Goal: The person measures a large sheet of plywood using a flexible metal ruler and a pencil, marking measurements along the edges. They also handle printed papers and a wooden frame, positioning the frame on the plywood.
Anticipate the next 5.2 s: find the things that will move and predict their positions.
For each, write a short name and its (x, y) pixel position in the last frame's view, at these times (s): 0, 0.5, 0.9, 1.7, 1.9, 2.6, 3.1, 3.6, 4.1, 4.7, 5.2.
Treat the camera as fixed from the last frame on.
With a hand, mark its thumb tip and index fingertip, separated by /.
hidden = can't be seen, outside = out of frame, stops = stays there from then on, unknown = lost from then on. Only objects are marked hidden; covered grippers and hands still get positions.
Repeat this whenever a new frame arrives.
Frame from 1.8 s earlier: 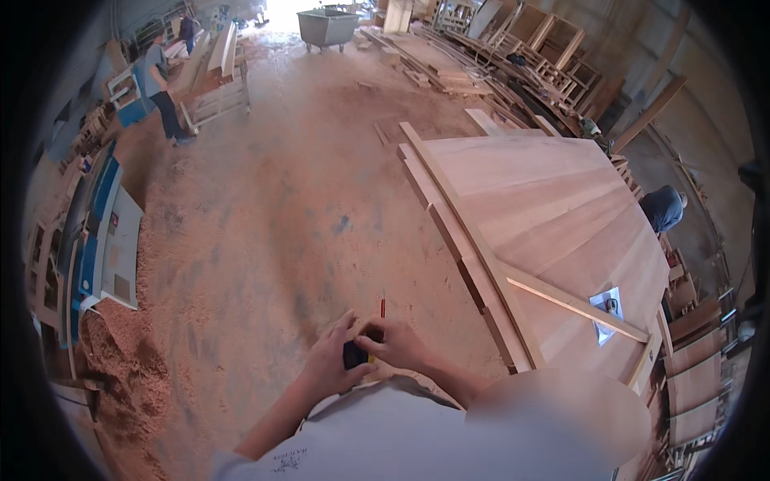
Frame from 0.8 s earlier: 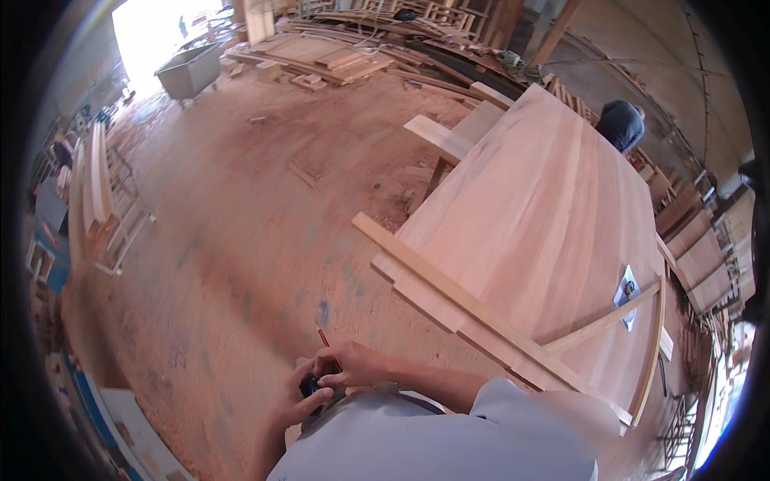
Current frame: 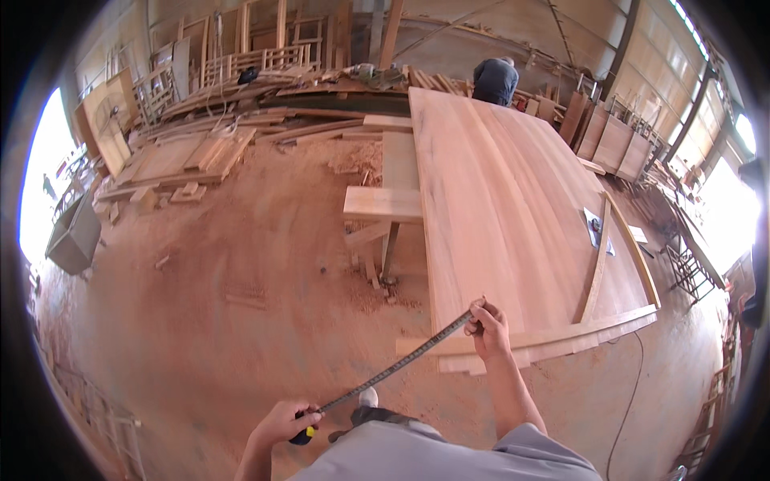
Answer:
blue and yellow tape measure: (303, 433) (230, 325) (238, 243) (290, 166) (304, 143) (359, 123) (396, 115) (414, 112) (413, 104) (411, 102) (409, 97)
red pencil: (484, 303) hidden hidden (343, 141) (350, 141) (380, 121) (419, 123) (435, 122) (434, 119) stops
left hand: (320, 419)/(318, 422) (249, 323)/(247, 330) (257, 234)/(254, 242) (305, 157)/(302, 165) (317, 136)/(313, 143) (375, 111)/(377, 115) (404, 94)/(403, 97) (415, 99)/(411, 101) (412, 92)/(409, 95) stops
right hand: (474, 306)/(474, 309) (491, 253)/(487, 258) (367, 231)/(361, 239) (330, 141)/(327, 147) (336, 142)/(334, 146) (369, 120)/(367, 122) (406, 125)/(406, 127) (424, 124)/(425, 126) (422, 122)/(423, 123) stops

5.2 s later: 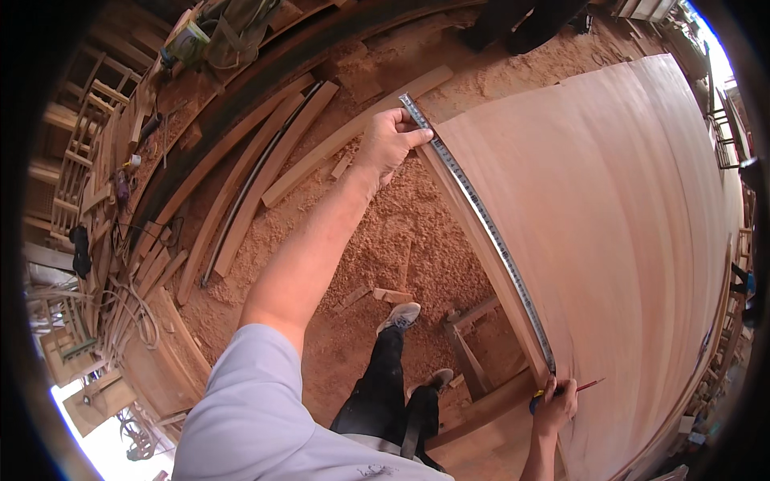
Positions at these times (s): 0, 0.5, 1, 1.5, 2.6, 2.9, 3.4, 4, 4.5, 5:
blue and yellow tape measure: (537, 403) (537, 396) (536, 390) (537, 389) (538, 404) (539, 399) (538, 391) (536, 367) stops
red pencil: (588, 385) (589, 387) (590, 388) (591, 388) (590, 376) (590, 371) (588, 396) (589, 405) stops
left hand: (431, 131)/(427, 124) (431, 136)/(427, 126) (431, 138)/(431, 128) (430, 137)/(428, 128) (426, 127)/(424, 121) (426, 121)/(423, 115) (428, 147)/(425, 136) stops
right hand: (553, 377)/(558, 388) (555, 380)/(559, 391) (556, 381)/(559, 392) (556, 382)/(560, 392) (555, 367)/(556, 382) (557, 357)/(558, 375) (558, 382)/(555, 399) (558, 394)/(554, 407) stops

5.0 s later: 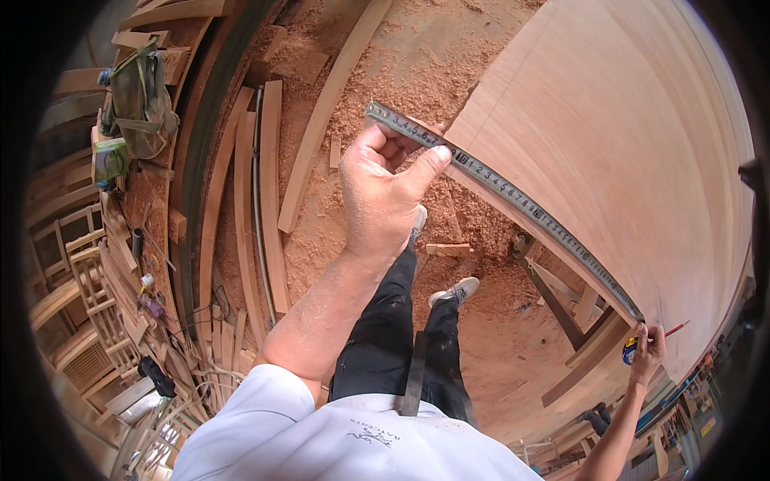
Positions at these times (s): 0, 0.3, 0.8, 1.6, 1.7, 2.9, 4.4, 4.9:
blue and yellow tape measure: (630, 350) (630, 349) (630, 349) (629, 350) (629, 349) (628, 346) (619, 337) (615, 329)
red pencil: (675, 329) (675, 330) (676, 331) (676, 330) (675, 330) (674, 331) (664, 302) (663, 297)
left hand: (445, 151)/(430, 135) (446, 150)/(431, 134) (445, 151)/(430, 133) (446, 152)/(432, 131) (445, 152)/(432, 131) (442, 152)/(426, 130) (586, 325)/(593, 315) (584, 311)/(589, 299)
right hand: (644, 326)/(643, 336) (644, 325)/(643, 337) (643, 325)/(643, 336) (643, 325)/(642, 336) (643, 324)/(643, 336) (643, 325)/(641, 334) (623, 305)/(633, 312) (622, 302)/(631, 305)

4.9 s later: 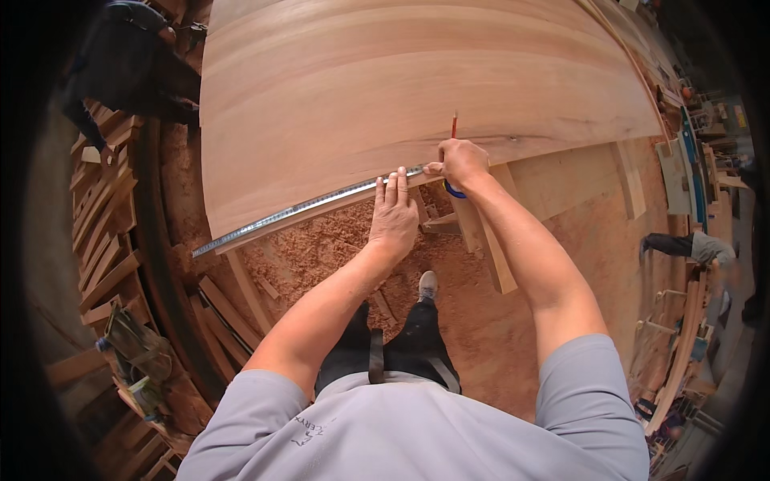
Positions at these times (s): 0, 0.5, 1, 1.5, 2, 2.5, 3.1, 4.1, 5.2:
blue and yellow tape measure: (455, 188) (501, 158) (619, 149) (623, 144) (635, 139) (631, 144) (619, 147) (646, 137) (649, 139)
red pencil: (454, 125) (506, 101) (621, 110) (616, 115) (620, 117) (623, 120) (617, 119) (641, 111) (643, 115)
left hand: (408, 211)/(403, 201) (384, 211)/(378, 206) (354, 210)/(355, 214) (362, 221)/(362, 225) (363, 222)/(363, 224) (341, 236)/(340, 237) (611, 164)/(606, 159) (593, 159)/(590, 158) (637, 160)/(634, 156)
right hand: (425, 172)/(445, 162) (478, 146)/(496, 136) (596, 132)/(607, 131) (594, 130)/(602, 131) (609, 132)/(616, 135) (607, 136)/(615, 136) (603, 137)/(609, 137) (630, 129)/(635, 128) (635, 131)/(640, 131)

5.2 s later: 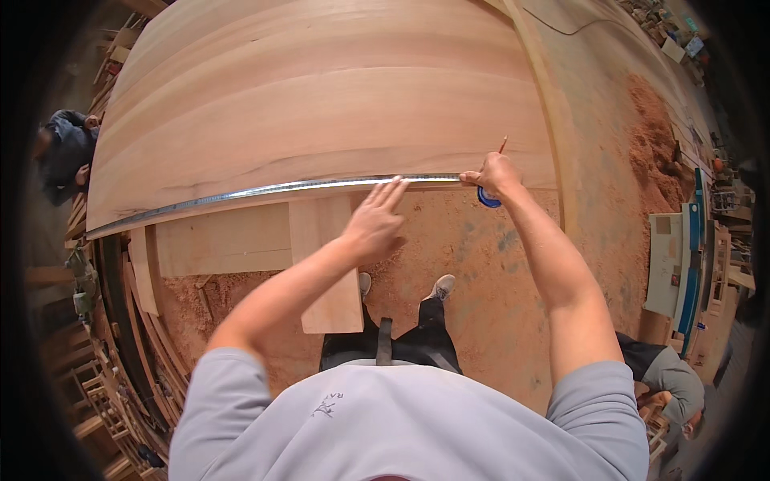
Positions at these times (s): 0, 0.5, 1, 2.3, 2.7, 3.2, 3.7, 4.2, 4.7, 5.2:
blue and yellow tape measure: (488, 196) (461, 193) (586, 200) (580, 194) (581, 193) (581, 193) (581, 192) (581, 193) (583, 194) (593, 204)
red pencil: (502, 146) (483, 140) (594, 155) (596, 164) stops
left hand: (392, 237)/(380, 230) (397, 221)/(389, 217) (404, 225)/(397, 222) (391, 221)/(382, 224) (393, 223)/(383, 222) (393, 222)/(385, 226) (393, 223)/(385, 226) (393, 224)/(384, 226) (394, 226)/(386, 227) (407, 233)/(398, 223)
right hand: (461, 177)/(488, 178) (445, 174)/(468, 165) (565, 182)/(577, 183) (573, 187)/(581, 185) stops

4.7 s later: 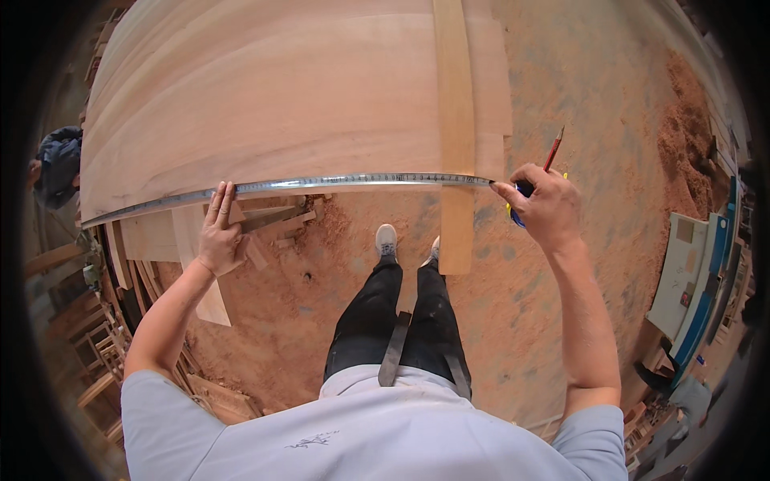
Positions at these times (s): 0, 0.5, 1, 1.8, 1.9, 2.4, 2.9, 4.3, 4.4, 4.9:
blue and yellow tape measure: (520, 200) (525, 226) (442, 208) (316, 195) (316, 188) (311, 186) (306, 185) (332, 188) stops
red pencil: (553, 149) (551, 154) (445, 138) (322, 136) (321, 135) (316, 140) (316, 135) (326, 133) stops
left hand: (243, 234)/(233, 236) (265, 237)/(259, 225) (267, 229)/(259, 221) (268, 225)/(262, 218) (267, 225)/(262, 219) (265, 225)/(257, 218) (263, 224)/(255, 220) (280, 212)/(277, 205) stops
right hand: (500, 187)/(521, 186) (511, 186)/(528, 189) (397, 195)/(430, 184) (297, 183)/(316, 165) (297, 186)/(313, 166) (298, 188)/(308, 170) (294, 185)/(309, 165) (310, 176)/(321, 165) stops

